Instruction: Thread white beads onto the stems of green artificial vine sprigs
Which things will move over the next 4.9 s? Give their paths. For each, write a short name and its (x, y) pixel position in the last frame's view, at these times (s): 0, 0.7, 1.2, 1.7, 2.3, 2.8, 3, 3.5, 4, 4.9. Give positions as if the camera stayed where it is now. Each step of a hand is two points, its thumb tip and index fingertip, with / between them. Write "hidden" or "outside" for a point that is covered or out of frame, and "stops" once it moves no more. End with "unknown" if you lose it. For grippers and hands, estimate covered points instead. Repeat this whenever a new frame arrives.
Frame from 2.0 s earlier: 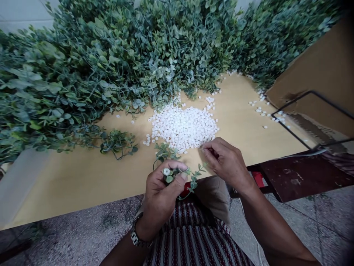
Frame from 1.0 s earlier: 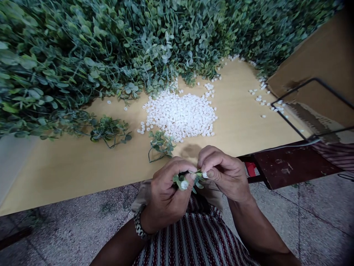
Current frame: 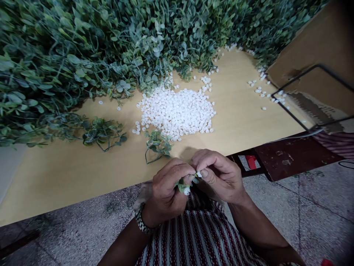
green vine sprig: (188, 183) (188, 184) (189, 183) (187, 182) (184, 178) (186, 179) (186, 178) (184, 175) (183, 183) (189, 164)
small white bead: (199, 174) (197, 177) (199, 176) (196, 176) (195, 173) (191, 171) (190, 170) (186, 167) hidden hidden
left hand: (190, 178)/(199, 178) (190, 179)/(198, 179) (192, 179)/(199, 180) (191, 177)/(198, 179) (193, 172)/(196, 176) (193, 173)/(197, 178) (193, 171)/(197, 176) (185, 168)/(185, 167) (202, 185)/(203, 179) (194, 161)/(197, 164)
right hand: (200, 172)/(198, 175) (199, 176)/(197, 178) (200, 176)/(198, 177) (198, 177)/(196, 177) (200, 172)/(195, 169) (194, 175)/(198, 174) (193, 172)/(196, 173) (209, 174)/(203, 166) (203, 183)/(195, 186) (219, 135)/(218, 138)

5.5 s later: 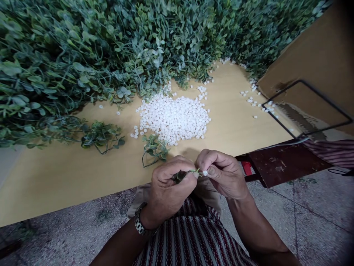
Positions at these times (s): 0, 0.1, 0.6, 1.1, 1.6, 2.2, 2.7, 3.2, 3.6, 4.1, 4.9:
green vine sprig: (155, 149) (155, 149) (155, 149) (155, 149) (155, 149) (155, 149) (155, 149) (155, 149) (152, 148) (178, 164) (178, 172)
small white bead: (205, 173) (205, 174) (201, 176) (202, 176) (200, 177) (197, 177) (199, 179) hidden hidden hidden hidden
left hand: (195, 172)/(200, 181) (193, 172)/(199, 181) (191, 174)/(196, 184) (193, 175)/(197, 183) (191, 176)/(196, 184) (191, 176)/(196, 185) (195, 184)/(198, 197) (204, 215)/(209, 212) (150, 158)/(148, 166) (183, 185)/(183, 170) (192, 174)/(183, 182)
right hand: (206, 170)/(205, 172) (206, 171)/(204, 173) (203, 173)/(201, 177) (202, 175)/(201, 176) (201, 176)/(199, 178) (199, 176)/(197, 177) (202, 178)/(198, 175) (216, 166)/(211, 164) (197, 163)/(190, 163) (189, 172)/(186, 176) (187, 169)/(188, 165)

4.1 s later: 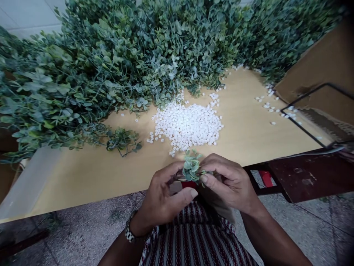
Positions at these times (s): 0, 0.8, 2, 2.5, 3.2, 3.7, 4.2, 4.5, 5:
green vine sprig: (191, 168) (191, 176) hidden hidden (193, 169) (197, 174) (198, 177) (199, 179) (200, 180)
small white bead: hidden hidden hidden hidden (229, 164) (219, 173) (219, 177) (217, 177) (214, 176)
left hand: (197, 189)/(196, 175) (205, 179)/(197, 186) unknown
right hand: (202, 178)/(200, 181) (200, 174)/(201, 171) (218, 137)/(217, 142) (216, 141)/(214, 141) (231, 163)/(230, 165) (222, 169)/(219, 173) (221, 171)/(218, 177) (219, 172)/(217, 177) (215, 172)/(214, 177)

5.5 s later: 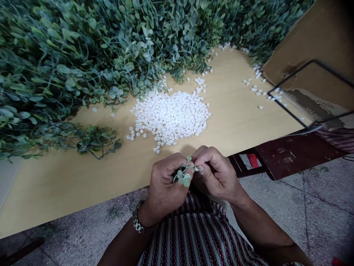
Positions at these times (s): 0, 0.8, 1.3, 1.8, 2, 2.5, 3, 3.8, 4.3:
green vine sprig: (185, 174) (184, 174) (182, 173) (178, 166) (179, 167) (182, 167) (188, 171) (191, 178) (191, 178)
small white bead: (196, 169) hidden hidden hidden hidden (196, 167) (201, 174) (201, 181) (201, 182)
small white bead: hidden hidden hidden hidden hidden (203, 154) (204, 165) (205, 174) (206, 175)
left hand: (195, 169)/(192, 181) (197, 171)/(194, 185) (192, 170)/(192, 178) (187, 162)/(190, 169) (188, 162)/(191, 170) (192, 163)/(196, 171) (199, 168)/(202, 178) (200, 175)/(203, 190) (197, 177)/(200, 189)
right hand: (198, 167)/(198, 172) (200, 168)/(198, 171) (200, 162)/(196, 163) (199, 134)/(195, 137) (201, 135)/(197, 139) (204, 151)/(204, 153) (207, 164)/(205, 165) (208, 175)/(207, 170) (208, 177)/(206, 172)

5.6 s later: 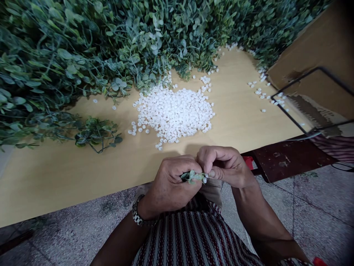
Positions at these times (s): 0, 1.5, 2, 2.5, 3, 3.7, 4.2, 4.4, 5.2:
green vine sprig: (194, 177) (194, 174) (198, 174) (198, 171) (192, 164) (191, 165) (190, 167) (191, 167) (189, 171)
small white bead: hidden hidden hidden hidden hidden (206, 135) (210, 155) (209, 166) (205, 168)
left hand: (201, 176)/(203, 187) (199, 174)/(202, 181) (208, 172)/(198, 183) (204, 170)/(209, 174) (195, 160)/(200, 168) (195, 162)/(201, 165) (195, 162)/(200, 169) (197, 166)/(203, 172) (199, 167)/(205, 177)
right hand: (207, 177)/(208, 177) (208, 170)/(203, 165) (205, 170)/(204, 169) (210, 164)/(210, 172) (206, 129)/(203, 132) (211, 136)/(205, 136) (212, 152)/(211, 156) (210, 165)/(209, 168) (206, 166)/(205, 169)

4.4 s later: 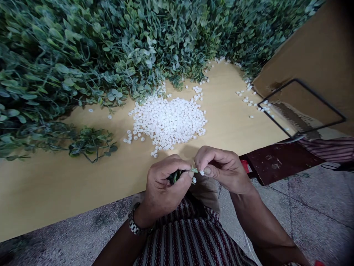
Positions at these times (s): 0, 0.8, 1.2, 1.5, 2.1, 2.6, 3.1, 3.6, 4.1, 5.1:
green vine sprig: (185, 174) (184, 179) (184, 178) (184, 178) (184, 178) (191, 187) hidden hidden hidden hidden
green vine sprig: (92, 143) (92, 143) (92, 143) (92, 143) (92, 143) (92, 143) (92, 143) (92, 143) (93, 144) (138, 157)
small white bead: (202, 172) (199, 174) (199, 174) (197, 174) (196, 175) (202, 181) hidden hidden hidden hidden
left hand: (191, 173)/(196, 179) (193, 173)/(198, 184) (193, 174)/(198, 186) (189, 175)/(193, 188) (189, 173)/(194, 186) (199, 188)/(200, 203) unknown
right hand: (203, 171)/(202, 174) (200, 173)/(199, 176) (200, 172)/(198, 175) (198, 173)/(196, 176) (197, 173)/(196, 177) (205, 169)/(200, 167) (204, 158)/(198, 158) (182, 167)/(174, 166) (123, 165)/(126, 164) (142, 176)/(148, 189)

